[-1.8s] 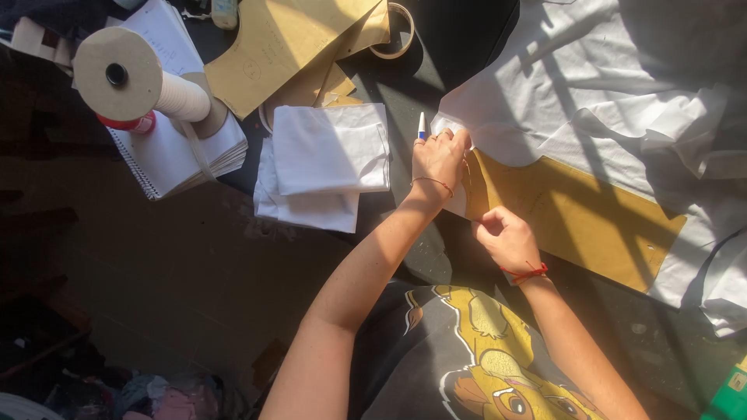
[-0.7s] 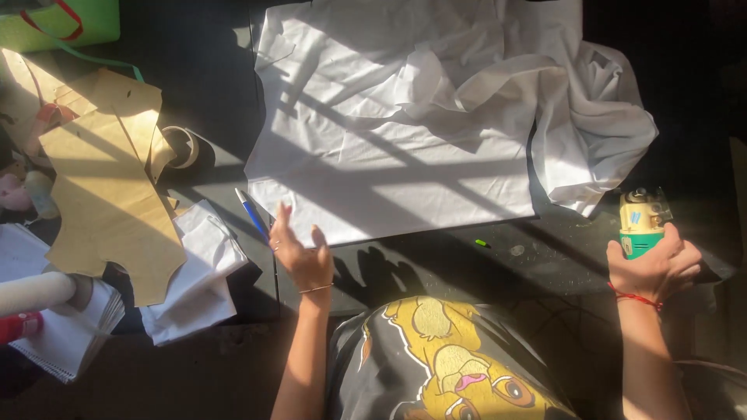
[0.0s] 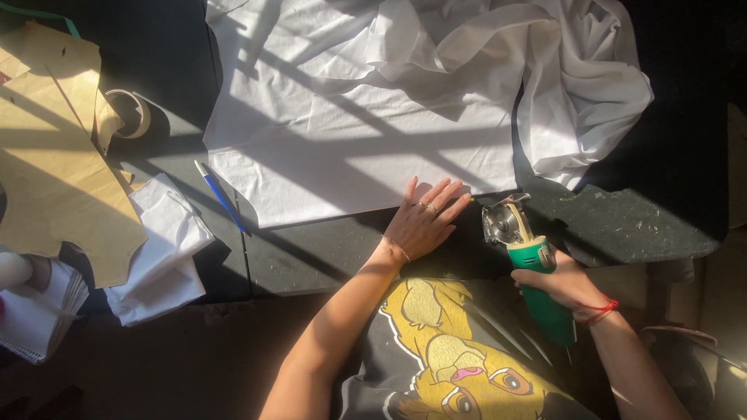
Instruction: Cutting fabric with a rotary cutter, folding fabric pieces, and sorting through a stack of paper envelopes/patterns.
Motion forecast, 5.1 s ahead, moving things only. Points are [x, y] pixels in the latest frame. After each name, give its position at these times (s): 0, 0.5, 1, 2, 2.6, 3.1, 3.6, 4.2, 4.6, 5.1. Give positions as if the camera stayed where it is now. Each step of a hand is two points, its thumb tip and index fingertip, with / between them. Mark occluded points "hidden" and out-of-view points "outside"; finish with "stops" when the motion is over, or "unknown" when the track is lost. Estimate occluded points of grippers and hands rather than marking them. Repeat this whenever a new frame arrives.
green electric rotary cutter: [531, 259] [503, 243] [496, 236] [475, 173] [472, 134] [503, 88] [459, 85] [347, 98] [290, 112] [255, 116]
left hand: [453, 224]/[471, 196] [455, 223]/[471, 202] [453, 224]/[470, 201] [452, 220]/[469, 197] [441, 209]/[457, 192] [440, 207]/[451, 191] [417, 197]/[425, 185] [364, 188]/[361, 165] [364, 186]/[359, 167] [301, 212]/[300, 195]
right hand: [508, 276]/[520, 260] [484, 259]/[514, 241] [487, 255]/[515, 243] [471, 186]/[503, 171] [494, 159]/[503, 138] [542, 123]/[529, 91] [511, 114]/[492, 78] [422, 116]/[413, 94] [372, 127]/[364, 99] [347, 121]/[333, 86]

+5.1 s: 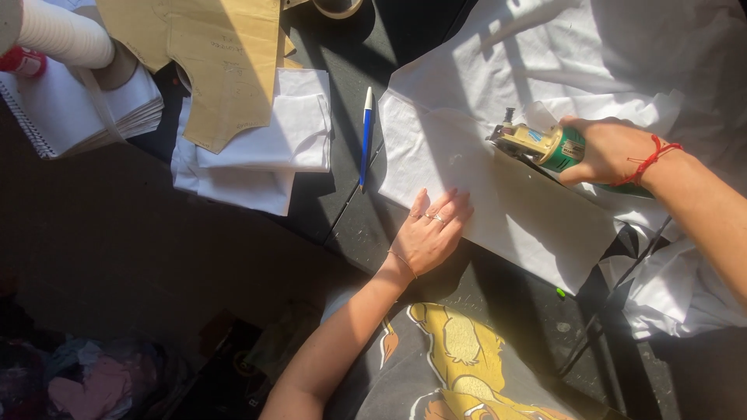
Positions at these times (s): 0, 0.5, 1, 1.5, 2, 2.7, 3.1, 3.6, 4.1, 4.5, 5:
green electric rotary cutter: [563, 148] [560, 133] [533, 148] [510, 160] [483, 150] [483, 152] [490, 162] [454, 263] [395, 261] [405, 250] [422, 217]
small tan paper sleeve pattern: hidden hidden hidden hidden [404, 54] [388, 21] [387, 25] [399, 18] stops
left hand: [455, 222]/[470, 209] [440, 220]/[455, 212] [436, 221]/[450, 219] [412, 165]/[409, 139] [412, 171]/[413, 139] [375, 84]/[392, 49] [391, 118]/[384, 73] [370, 144]/[388, 139] [367, 204]/[386, 193] [368, 205]/[389, 194] [367, 202]/[376, 195]
right hand: [566, 180]/[563, 132] [575, 160]/[557, 130] [548, 176]/[534, 146] [512, 193]/[523, 167] [475, 179]/[492, 147] [480, 184]/[492, 162] [490, 199]/[509, 174] [430, 272]/[456, 256] [365, 252]/[413, 263] [371, 238]/[414, 243] [398, 229]/[420, 219]

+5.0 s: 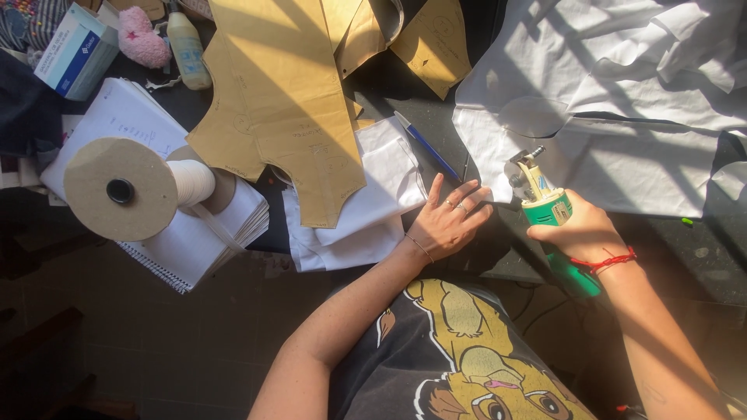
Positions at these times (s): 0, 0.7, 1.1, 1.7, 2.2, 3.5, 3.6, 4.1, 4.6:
green electric rotary cutter: [547, 212] [518, 227] [493, 216] [517, 190] [710, 295] hidden hidden hidden hidden
left hand: [477, 219]/[487, 209] [456, 166]/[454, 166] [449, 167]/[460, 166] [430, 153]/[439, 152] [505, 175]/[506, 143] [363, 248]/[376, 229] [362, 247]/[373, 229] [351, 250]/[351, 240] [332, 259]/[314, 258]
right hand: [533, 232]/[541, 214] [481, 231]/[516, 224] [470, 199]/[504, 211] [488, 182]/[519, 182] [692, 293]/[731, 292] [659, 225]/[669, 199] [637, 232]/[645, 207] [571, 256]/[561, 240] [402, 254]/[402, 237]

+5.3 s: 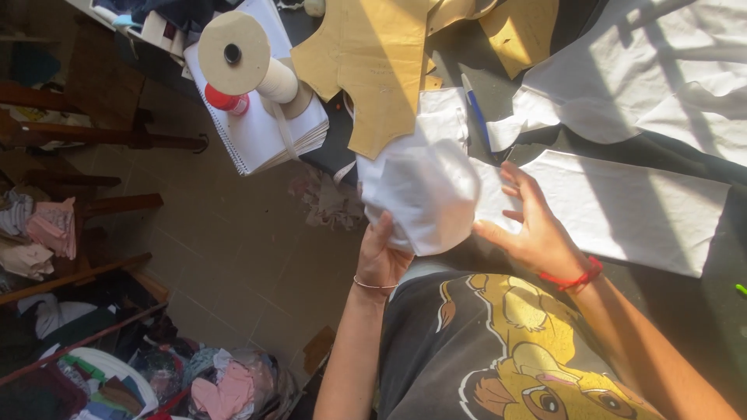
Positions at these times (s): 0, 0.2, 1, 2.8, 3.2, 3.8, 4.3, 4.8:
white fabric bodice panel: [423, 198] [488, 177] [604, 215] [526, 164] [573, 237] [591, 213] [577, 208] [585, 206]
left hand: [387, 214]/[402, 192] [475, 199]/[484, 189] [508, 206]/[507, 197] [549, 182]/[567, 161] [510, 186]/[540, 161] [519, 194]/[510, 182] [490, 206]/[465, 209] [536, 207]/[503, 182]
right hand: [476, 234]/[502, 177] [494, 234]/[520, 167] outside outside outside/[704, 208] [733, 227]/[737, 235] [709, 238]/outside [624, 203]/[644, 194]

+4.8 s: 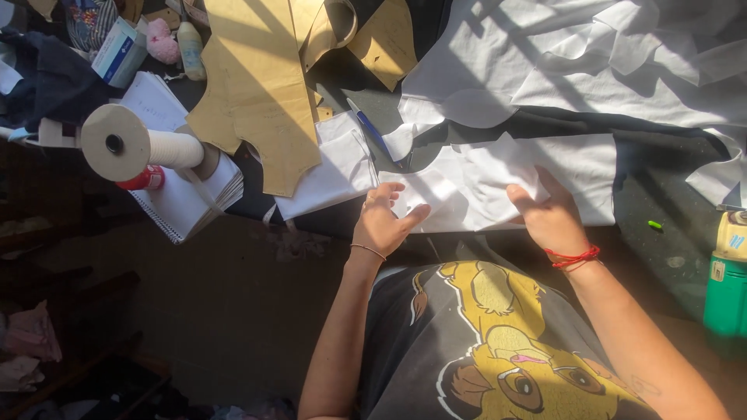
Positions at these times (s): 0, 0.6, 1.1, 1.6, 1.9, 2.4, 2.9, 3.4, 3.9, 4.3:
small white fabric sleeve piece: [504, 173] [505, 175] [465, 178] [465, 178] [465, 178] [465, 178] [479, 183] [460, 180] [464, 179] [458, 188]
small white fabric sleeve piece: [426, 196] [354, 170] [391, 179] [623, 220] [605, 221] [559, 240] [551, 232] [576, 239] [550, 249] [542, 249]
left hand: [429, 208]/[403, 190] [351, 193]/[350, 178] [372, 194]/[365, 194] [399, 226]/[385, 228] [417, 212]/[407, 222] [511, 264]/[520, 264] [495, 232]/[506, 229] [514, 227]/[509, 213] [501, 211]/[499, 206] [467, 203]/[475, 204]
right hand: [506, 183]/[528, 167] [516, 185]/[526, 169] [462, 211]/[457, 188] [633, 203]/[641, 192] [613, 234]/[607, 216] [559, 213]/[552, 202] [532, 198]/[533, 198] [541, 201]/[562, 219] [517, 205]/[516, 224] [511, 208]/[518, 220]

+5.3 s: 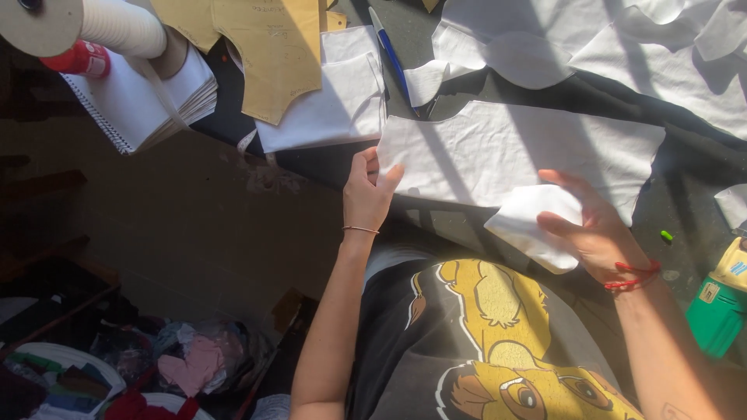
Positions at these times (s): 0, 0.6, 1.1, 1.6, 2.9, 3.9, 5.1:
blue and white pen: [392, 58] [392, 58] [392, 58] [392, 58] [380, 73] [523, 171] [710, 309]
white fabric bodice panel: [514, 157] [514, 157] [546, 168] [579, 172] [587, 170] stops
white fabric bodice panel: [514, 157] [521, 162] [556, 174] [591, 176] [587, 170] stops
small white fabric sleeve piece: [535, 224] [615, 179] [611, 184] hidden hidden hidden hidden
small white fabric sleeve piece: [535, 224] [608, 177] [611, 184] hidden hidden hidden hidden
folded white fabric bundle: [333, 99] [333, 99] [333, 99] [333, 99] [333, 98] [315, 95] [315, 95]
roll of masking tape: hidden outside outside outside outside outside [538, 210]
left hand: [400, 169]/[382, 154] [422, 167]/[384, 140] [467, 165]/[438, 148] [551, 193]/[553, 172] [264, 126]/[257, 117] [211, 58]/[229, 50] [538, 252]/[534, 248]
right hand: [541, 220]/[545, 178] [591, 193]/[603, 171] [641, 217]/[628, 201] [634, 178]/[650, 154] [384, 82]/[401, 90] [486, 156]/[496, 155] [636, 268]/[651, 195]

